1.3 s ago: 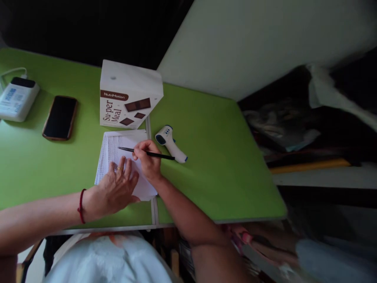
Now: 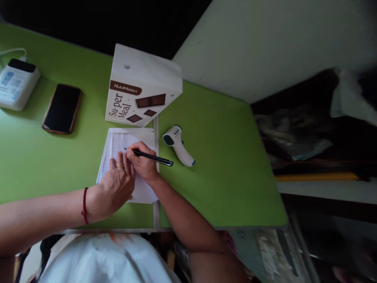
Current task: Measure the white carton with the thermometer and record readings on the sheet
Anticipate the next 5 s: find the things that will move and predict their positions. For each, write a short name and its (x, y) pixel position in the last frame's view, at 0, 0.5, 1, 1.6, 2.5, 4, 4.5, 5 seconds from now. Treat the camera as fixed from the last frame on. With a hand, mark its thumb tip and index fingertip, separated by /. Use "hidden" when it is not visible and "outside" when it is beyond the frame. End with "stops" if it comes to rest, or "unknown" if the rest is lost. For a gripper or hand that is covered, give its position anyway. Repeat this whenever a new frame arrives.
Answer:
white and blue infrared thermometer: (178, 145) (178, 145) (178, 145) (178, 145) (178, 145) (178, 145) (171, 138) (145, 145)
black pen: (150, 156) (150, 156) (150, 156) (151, 156) (152, 156) (144, 164) (139, 164) (139, 164)
left hand: (128, 194)/(131, 161) (128, 194)/(131, 161) (127, 194)/(131, 160) (128, 194)/(131, 159) (127, 194)/(132, 161) (103, 130)/(90, 128) (117, 120)/(104, 84) unknown
right hand: (127, 148)/(128, 152) (128, 148)/(129, 152) (129, 149)/(130, 153) (131, 147)/(131, 151) (133, 147)/(133, 152) (154, 149)/(139, 145) (166, 145)/(171, 143) (132, 149)/(130, 145)

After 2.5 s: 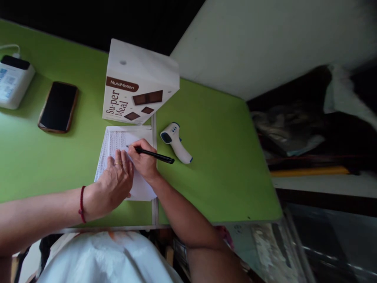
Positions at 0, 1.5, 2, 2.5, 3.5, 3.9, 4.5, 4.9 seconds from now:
white Super Meal carton: (138, 83) (138, 83) (137, 86) hidden (133, 91) (135, 93) stops
white and blue infrared thermometer: (176, 143) (176, 143) (169, 136) (142, 143) (136, 144) (133, 145) (135, 145) (142, 146)
black pen: (150, 154) (142, 162) (137, 162) stops
left hand: (125, 192)/(130, 159) (100, 128)/(87, 127) (115, 118)/(101, 82) unknown
right hand: (131, 145)/(131, 150) (152, 147)/(137, 144) (164, 143)/(169, 141) (130, 147)/(128, 143) (123, 146)/(123, 147) (121, 148)/(121, 152) (123, 149)/(121, 144) (131, 148)/(130, 149)

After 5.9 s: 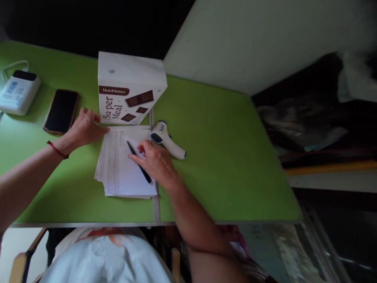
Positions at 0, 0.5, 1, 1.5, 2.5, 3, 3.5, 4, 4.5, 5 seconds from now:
black pen: (139, 162) (153, 161) (150, 156) (147, 156) (150, 156) (150, 155) (151, 155) (153, 155) stops
left hand: (107, 133)/(96, 125) (116, 170)/(119, 154) stops
right hand: (132, 153)/(137, 151) (136, 148)/(134, 140) (128, 151)/(128, 152) (126, 150)/(127, 153) (128, 150)/(129, 153) (129, 149)/(130, 152) (129, 149)/(130, 152) (131, 149)/(132, 152) stops

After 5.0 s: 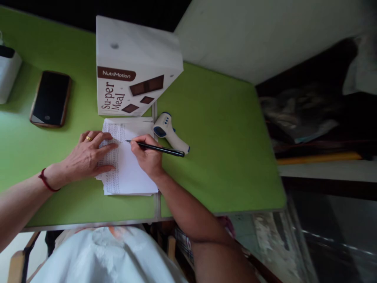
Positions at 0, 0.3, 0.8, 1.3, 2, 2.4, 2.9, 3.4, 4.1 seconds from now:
white Super Meal carton: (136, 67) (136, 67) hidden hidden (131, 80) stops
white and blue infrared thermometer: (170, 134) (170, 134) (163, 128) (153, 126) (139, 136) stops
black pen: (156, 148) (151, 150) (138, 131) stops
right hand: (133, 141)/(133, 144) (149, 138)/(137, 135) (159, 139)/(168, 125) (140, 139)/(139, 140) (128, 142)/(125, 145) (128, 141)/(125, 145) (129, 141)/(125, 143) (128, 142)/(127, 145) (129, 142)/(128, 147)

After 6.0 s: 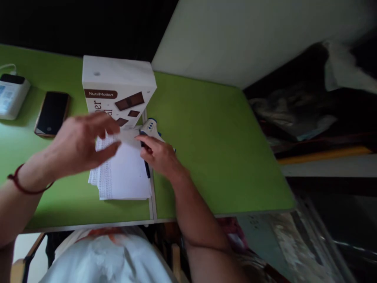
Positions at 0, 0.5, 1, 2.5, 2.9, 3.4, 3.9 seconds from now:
left hand: (122, 147)/(115, 139) (122, 208)/(127, 178) (117, 193)/(122, 175) (115, 190)/(121, 173) stops
right hand: (143, 149)/(134, 141) (127, 150)/(120, 148) (124, 153)/(124, 153) (122, 153)/(123, 157) stops

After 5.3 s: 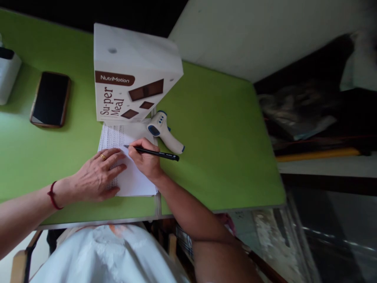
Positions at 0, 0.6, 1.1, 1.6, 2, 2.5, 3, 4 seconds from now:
white Super Meal carton: (135, 72) (135, 72) (125, 78) (134, 84) (130, 82) stops
white and blue infrared thermometer: (166, 133) (166, 133) (176, 122) (169, 130) (144, 134) stops
black pen: (151, 152) (141, 154) (142, 171) stops
left hand: (118, 185)/(125, 168) (120, 170)/(115, 167) (108, 119)/(98, 90) (114, 115)/(107, 100) (114, 115)/(109, 106) (114, 121)/(109, 103) stops
right hand: (130, 147)/(130, 149) (146, 142)/(131, 139) (168, 131)/(178, 117) (157, 136)/(148, 133) (135, 136)/(134, 142) (133, 137)/(132, 144) (133, 137)/(133, 143) (134, 137)/(133, 140)

